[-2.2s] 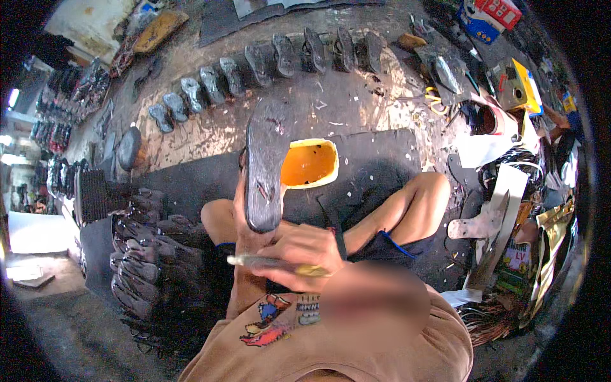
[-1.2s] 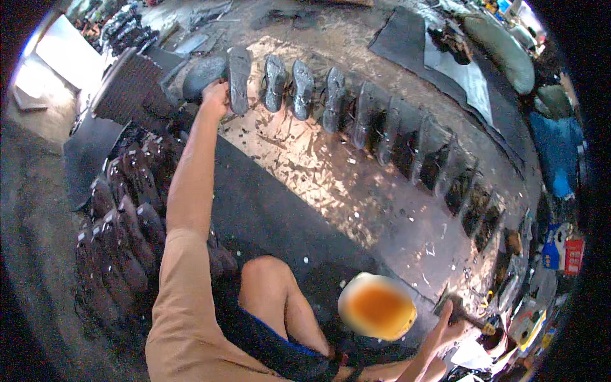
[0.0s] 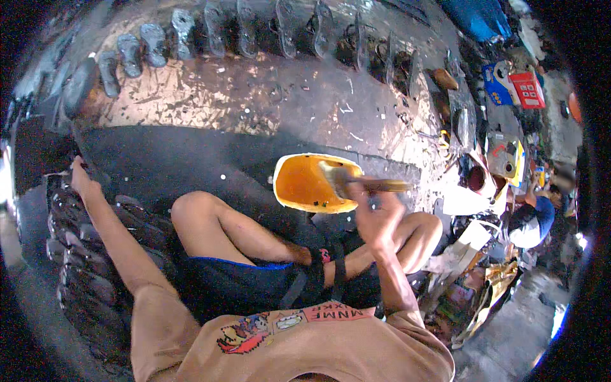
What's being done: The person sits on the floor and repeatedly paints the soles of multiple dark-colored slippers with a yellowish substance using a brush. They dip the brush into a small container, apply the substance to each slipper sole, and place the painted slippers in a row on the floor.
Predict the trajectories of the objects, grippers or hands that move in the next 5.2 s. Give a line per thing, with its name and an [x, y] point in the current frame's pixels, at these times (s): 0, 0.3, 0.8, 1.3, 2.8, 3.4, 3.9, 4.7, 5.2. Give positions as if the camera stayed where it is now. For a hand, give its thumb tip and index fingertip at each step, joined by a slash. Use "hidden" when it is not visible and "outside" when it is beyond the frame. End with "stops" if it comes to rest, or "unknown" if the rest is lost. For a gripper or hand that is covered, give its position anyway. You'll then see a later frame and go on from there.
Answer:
wooden-handled paintbrush: [363, 183] [380, 193] [413, 180] [404, 191] [364, 266] [426, 176] [415, 192] [358, 217] [334, 213]
dark slipper: [88, 174] [170, 215] [287, 225] [285, 235] [324, 183] [166, 119] [148, 111] stops
dark slipper: hidden hidden hidden hidden hidden hidden hidden [247, 267] [379, 326]
left hand: [77, 159]/[81, 164] [186, 253]/[169, 235] [242, 259]/[286, 239] [233, 273]/[279, 248] [320, 218]/[313, 193] [145, 131]/[159, 118] [97, 152]/[85, 161] [212, 273]/[207, 256] [254, 271]/[288, 252]
right hand: [360, 184]/[364, 177] [373, 194]/[375, 191] [393, 196]/[388, 177] [366, 213]/[379, 200] [361, 267]/[367, 256] [403, 170]/[406, 166] [415, 191]/[416, 188] [356, 218]/[358, 211] [322, 228]/[336, 213]

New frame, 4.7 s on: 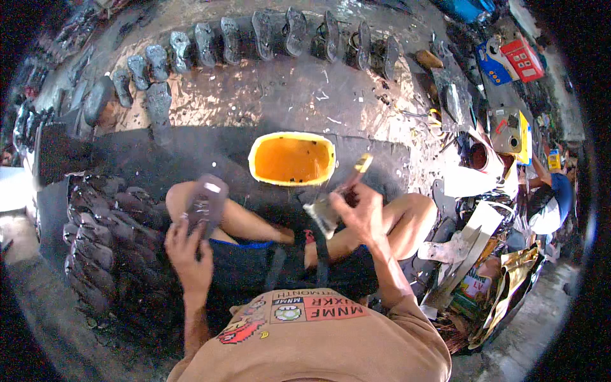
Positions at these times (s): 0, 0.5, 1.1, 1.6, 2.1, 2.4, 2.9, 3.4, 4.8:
wooden-handled paintbrush: [342, 195] [273, 161] [406, 113] [289, 259] [292, 258] [420, 123] [373, 165] [314, 152] [347, 140]
dark slipper: [204, 210] [264, 226] [289, 224] [275, 177] [309, 181] [273, 186] [194, 99] [186, 102] [186, 102]
dark slipper: hidden hidden hidden hidden hidden hidden hidden [89, 188] [261, 199]
left hand: [202, 242]/[196, 224] [222, 227]/[257, 215] [222, 222]/[268, 221] [226, 177]/[255, 167] [258, 193]/[283, 177] [237, 184]/[254, 169] [187, 104]/[192, 107] [87, 193]/[78, 198] [213, 222]/[261, 219]
right hand: [338, 195]/[343, 191] [265, 176]/[274, 160] [367, 116]/[378, 108] [265, 271]/[281, 253] [283, 260]/[290, 244] [392, 118]/[395, 116] [367, 162]/[364, 161] [314, 156]/[317, 149] [308, 160]/[321, 142]

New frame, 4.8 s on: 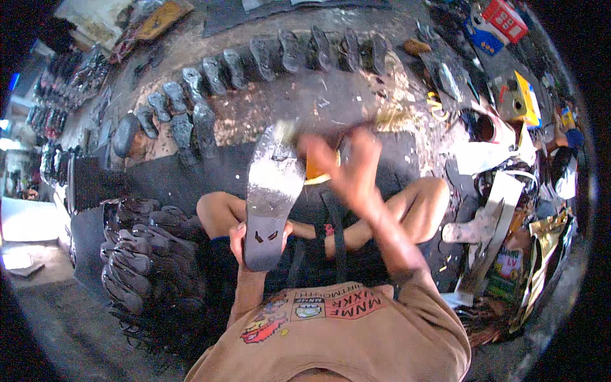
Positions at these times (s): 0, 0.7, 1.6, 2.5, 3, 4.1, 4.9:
wooden-handled paintbrush: [334, 131] [323, 139] [341, 165] [387, 167] [402, 153] [379, 139] [315, 148]
dark slipper: [272, 197] [287, 169] [287, 152] [179, 107] [225, 125] stops
dark slipper: hidden hidden hidden hidden hidden [211, 201] [269, 203]
left hand: [233, 223]/[277, 217] [247, 182]/[273, 174] [252, 173]/[277, 162] [169, 124]/[169, 115] [164, 158]/[162, 162] [229, 224]/[221, 210] [234, 224]/[272, 214]
right hand: [304, 154]/[312, 137] [293, 168]/[304, 157] [303, 185]/[320, 174] [358, 175]/[366, 168] [390, 154]/[410, 164] [390, 128]/[382, 129] [288, 164]/[311, 143]

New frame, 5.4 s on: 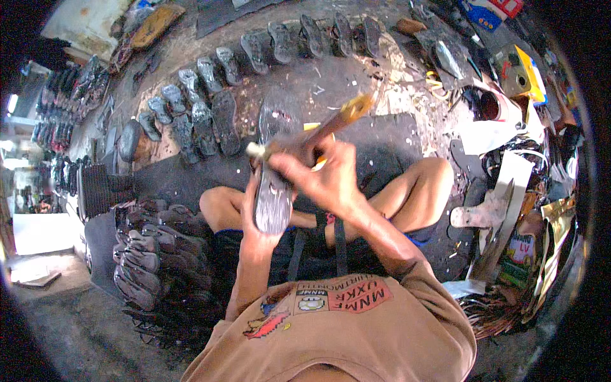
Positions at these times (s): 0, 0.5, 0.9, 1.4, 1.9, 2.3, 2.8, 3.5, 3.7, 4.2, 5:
wooden-handled paintbrush: [310, 137] [343, 120] [393, 82] [383, 134] [322, 135] [357, 120] [354, 103] [300, 142] [348, 93] [261, 262] [344, 98]
dark slipper: [277, 162] [268, 155] [293, 179] [242, 109] [244, 100] stops
dark slipper: hidden hidden hidden hidden [149, 212] [141, 184] [235, 191] [260, 192] [267, 178] [251, 151] [275, 146]
left hand: [248, 176]/[268, 163] [244, 179]/[260, 159] [279, 201]/[292, 178] [250, 121]/[252, 123] [158, 204]/[149, 211] [150, 198]/[146, 195] [213, 219]/[236, 198] [232, 241]/[263, 209] [248, 210]/[260, 190] [236, 173]/[251, 155] [264, 165]/[271, 147]
right hand: [279, 160]/[287, 155] [308, 136]/[318, 131] [362, 89]/[370, 87] [356, 136]/[363, 136] [317, 143]/[322, 135] [354, 117]/[358, 117] [343, 101]/[349, 96] [274, 155]/[285, 137] [303, 110]/[315, 107] [251, 249]/[257, 231] [309, 109]/[325, 111]

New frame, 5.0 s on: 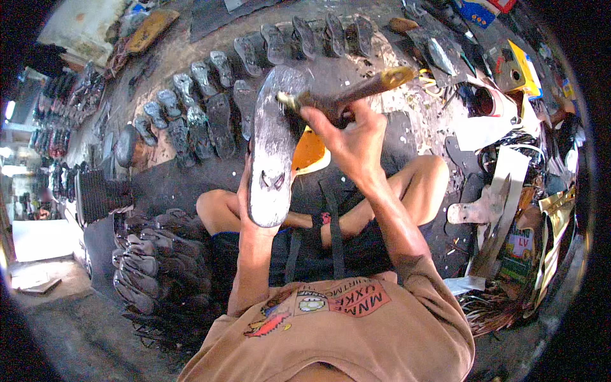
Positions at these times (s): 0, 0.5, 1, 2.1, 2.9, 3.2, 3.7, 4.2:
wooden-handled paintbrush: [342, 97] [415, 91] [399, 106] [340, 147] [275, 147] [275, 194] [343, 86] [269, 249]
dark slipper: [274, 146] [265, 91] [272, 92] stops
dark slipper: hidden hidden hidden [131, 216] [245, 182] [250, 175] [272, 178] [247, 151]
left hand: [263, 164]/[270, 147] [249, 99]/[257, 91] [254, 115]/[254, 112] [104, 224]/[95, 231] [223, 203]/[248, 186] [224, 209]/[250, 191] [273, 211]/[279, 205] [232, 176]/[250, 161]
right hand: [308, 109]/[323, 111] [384, 90]/[392, 91] [391, 100]/[396, 111] [335, 146]/[344, 140] [264, 173]/[278, 162] [261, 203]/[264, 188] [303, 102]/[315, 90] [255, 235]/[265, 222]

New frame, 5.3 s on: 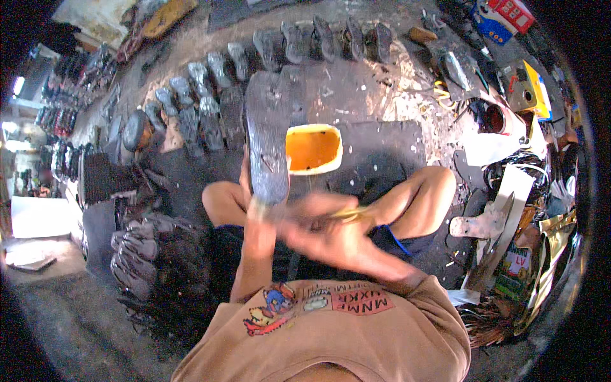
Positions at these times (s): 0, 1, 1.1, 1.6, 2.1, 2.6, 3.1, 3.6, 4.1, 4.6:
wooden-handled paintbrush: [305, 218] [417, 124] [416, 118] [332, 144] [356, 175] [366, 124] [308, 148] [272, 233] [310, 217] [337, 136]
dark slipper: [267, 138] [329, 86] stops
dark slipper: hidden hidden hidden [137, 210] [107, 186] [243, 184] [266, 183] [271, 143] [272, 134] [302, 143]
left hand: [249, 158]/[266, 143] [272, 102]/[271, 101] [210, 119]/[207, 118] [139, 209]/[135, 216] [118, 186]/[118, 187] [235, 207]/[244, 190] [230, 206]/[266, 194] [248, 175]/[274, 165] [272, 167]/[267, 142] [284, 164]/[291, 142]
right hand: [288, 222]/[295, 210] [403, 117]/[405, 120] [409, 114]/[412, 118] [327, 150]/[332, 142] [363, 159]/[369, 159] [356, 125]/[359, 122] [285, 156]/[291, 145] [271, 224]/[281, 209] [294, 196]/[303, 183] [317, 153]/[331, 142]

